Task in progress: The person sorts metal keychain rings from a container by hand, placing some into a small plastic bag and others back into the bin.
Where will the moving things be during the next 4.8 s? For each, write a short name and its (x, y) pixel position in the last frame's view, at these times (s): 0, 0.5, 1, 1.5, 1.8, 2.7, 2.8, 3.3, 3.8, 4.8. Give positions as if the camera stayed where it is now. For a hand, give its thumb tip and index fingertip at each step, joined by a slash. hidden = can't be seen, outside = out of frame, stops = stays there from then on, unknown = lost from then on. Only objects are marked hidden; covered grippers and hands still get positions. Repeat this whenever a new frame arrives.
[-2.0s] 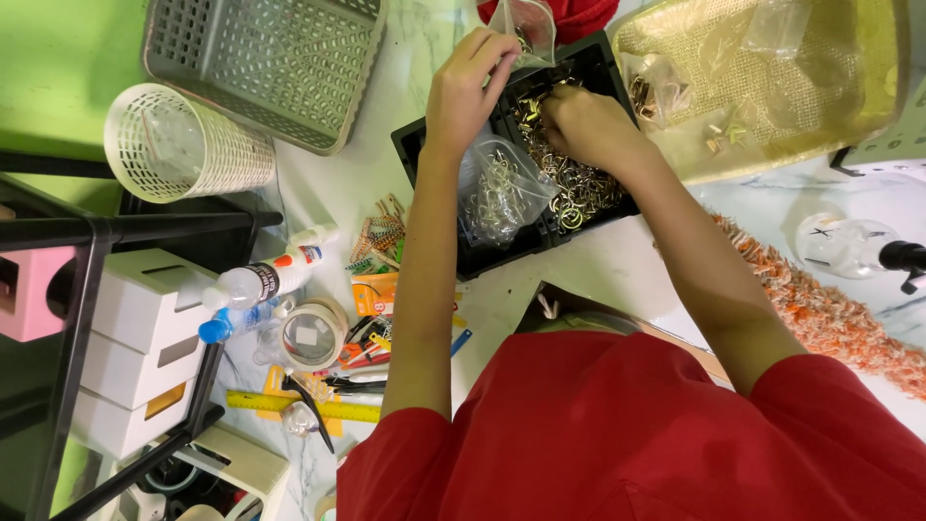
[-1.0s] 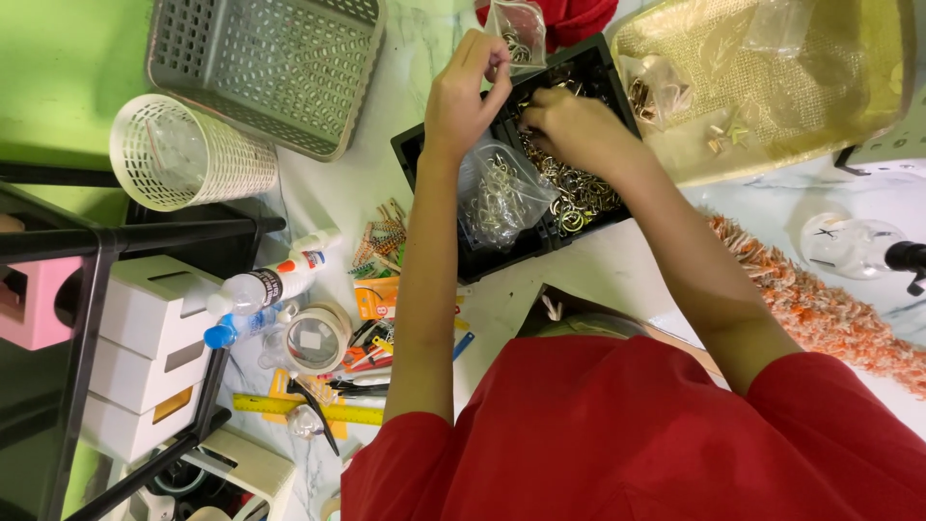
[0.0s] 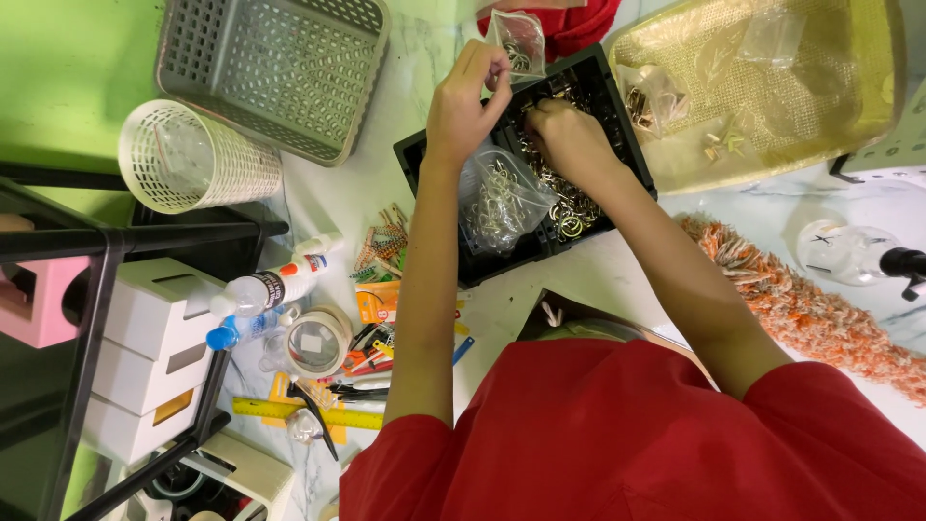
left hand: (505, 74)/(501, 66) (502, 76)/(504, 63) (495, 192)/(494, 180) (493, 211)/(487, 203) (488, 212)/(482, 205) (487, 209)/(481, 201) (487, 209)/(482, 201) (487, 209)/(479, 201) (484, 206)/(478, 199) (555, 127)/(557, 96)
right hand: (537, 139)/(538, 132) (548, 119)/(551, 112) (529, 158)/(532, 147) (541, 146)/(536, 131) (536, 143)/(537, 133) (544, 142)/(529, 130) (550, 144)/(533, 130) (515, 161)/(515, 149) (565, 149)/(553, 140) (580, 125)/(588, 117)

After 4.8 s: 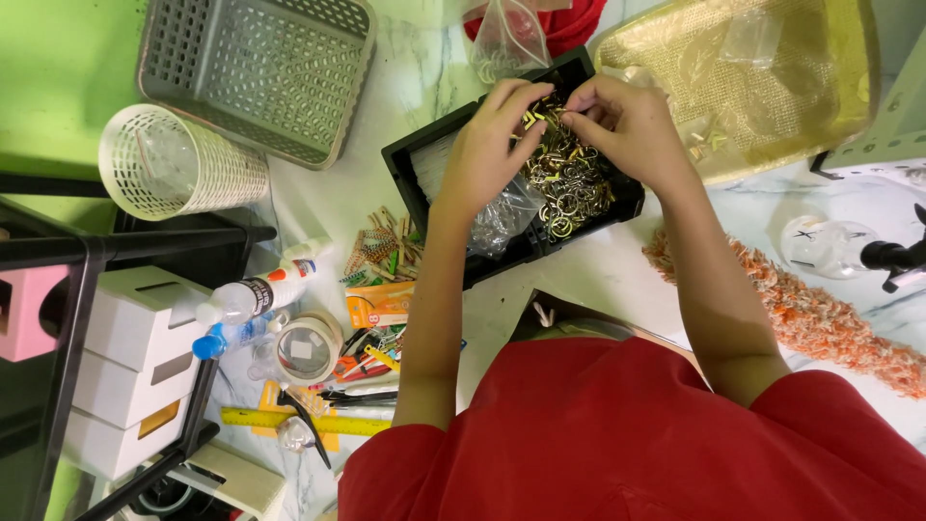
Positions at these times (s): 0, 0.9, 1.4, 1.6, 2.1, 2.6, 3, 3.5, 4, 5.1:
clear plastic bag full of silver rings: (501, 214) (501, 214) (501, 214) (501, 214) (501, 214) (501, 214) (514, 199) (496, 198) (487, 195) (477, 177)
small clear bag of gold rings: (634, 80) (646, 99) (634, 106) (631, 99) stops
silver keychain ring: hidden hidden hidden hidden hidden (604, 167) (543, 152) (503, 172) hidden hidden
left hand: (542, 122)/(543, 91) (636, 117)/(648, 85) (619, 128)/(624, 120) (618, 121)/(618, 115) (566, 163)/(575, 161) (602, 164)/(599, 152) (486, 191)/(499, 174) (485, 192)/(482, 188) (474, 209)/(475, 205) (530, 209)/(532, 202)
right hand: (567, 120)/(575, 112) (679, 84)/(682, 81) (668, 96)/(669, 91) (660, 119)/(664, 110) (640, 183)/(644, 170) (606, 179)/(610, 162) (546, 160)/(546, 149) (527, 189)/(520, 182) (531, 176)/(526, 162) (556, 220)/(548, 212)

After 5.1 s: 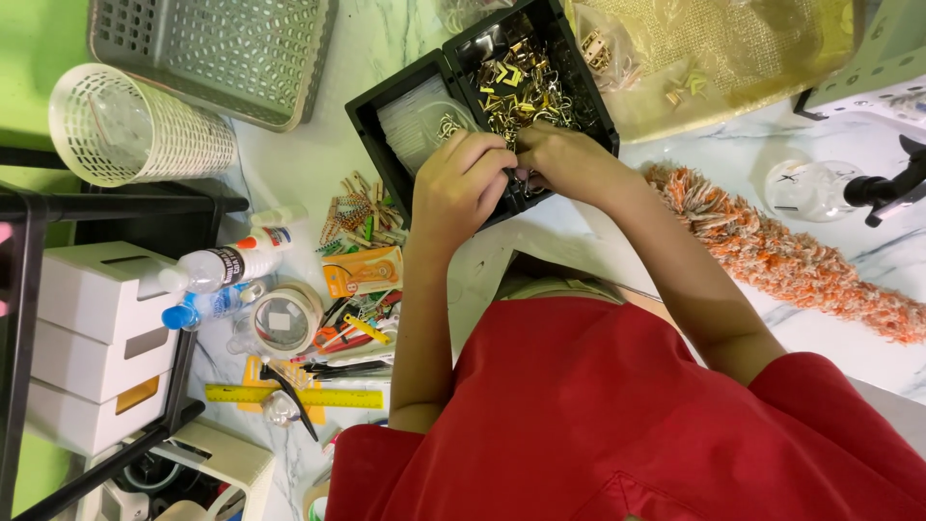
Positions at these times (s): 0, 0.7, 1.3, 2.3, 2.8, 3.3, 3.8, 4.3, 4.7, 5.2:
small clear zip bag with a few metal rings: (469, 12) (469, 12) (469, 12) (469, 12) outside outside outside outside stops
clear plastic bag full of silver rings: (447, 137) (445, 136) hidden (464, 151) stops
silver keychain ring: hidden hidden (525, 134) (542, 101) (522, 2) hidden hidden hidden hidden hidden
left hand: (503, 169)/(505, 161) (510, 171)/(513, 161) (504, 147)/(510, 136) (474, 44)/(479, 35) outside outside outside (472, 5)/outside stops
right hand: (535, 184)/(526, 175) (527, 154)/(524, 146) (533, 140)/(528, 128) (538, 118)/(532, 105) (531, 9)/outside outside (542, 137)/(520, 118) (523, 114)/(515, 109) (530, 92)/(522, 84) (515, 103)/(514, 96)

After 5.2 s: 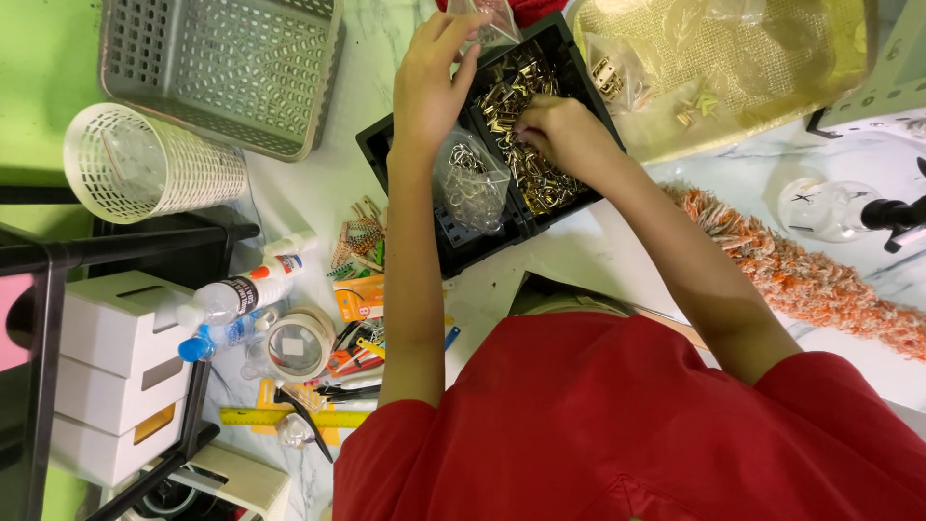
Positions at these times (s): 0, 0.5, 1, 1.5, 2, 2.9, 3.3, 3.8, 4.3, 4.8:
small clear zip bag with a few metal rings: (488, 22) (486, 23) (492, 23) (463, 47) stops
clear plastic bag full of silver rings: (473, 182) (473, 182) (473, 182) (473, 182) (473, 182) (472, 184) (469, 183) (469, 182) (466, 177) (453, 163)
silver keychain ring: hidden hidden hidden hidden hidden hidden (513, 134) (466, 150) hidden hidden
left hand: (476, 48)/(486, 15) (475, 49)/(485, 15) (481, 39)/(478, 24) (461, 72)/(464, 50) (444, 120)/(446, 108) (466, 177)/(462, 164) (461, 176)/(458, 165) (462, 184)/(456, 177) (459, 179)/(454, 170) (451, 187)/(452, 175)
right hand: (521, 138)/(519, 132) (516, 134)/(513, 128) (514, 8)/outside (513, 111)/(507, 100) (516, 164)/(514, 156) (515, 177)/(497, 148) (515, 140)/(513, 135) (473, 161)/(462, 139) (509, 137)/(504, 127) (517, 176)/(507, 159)

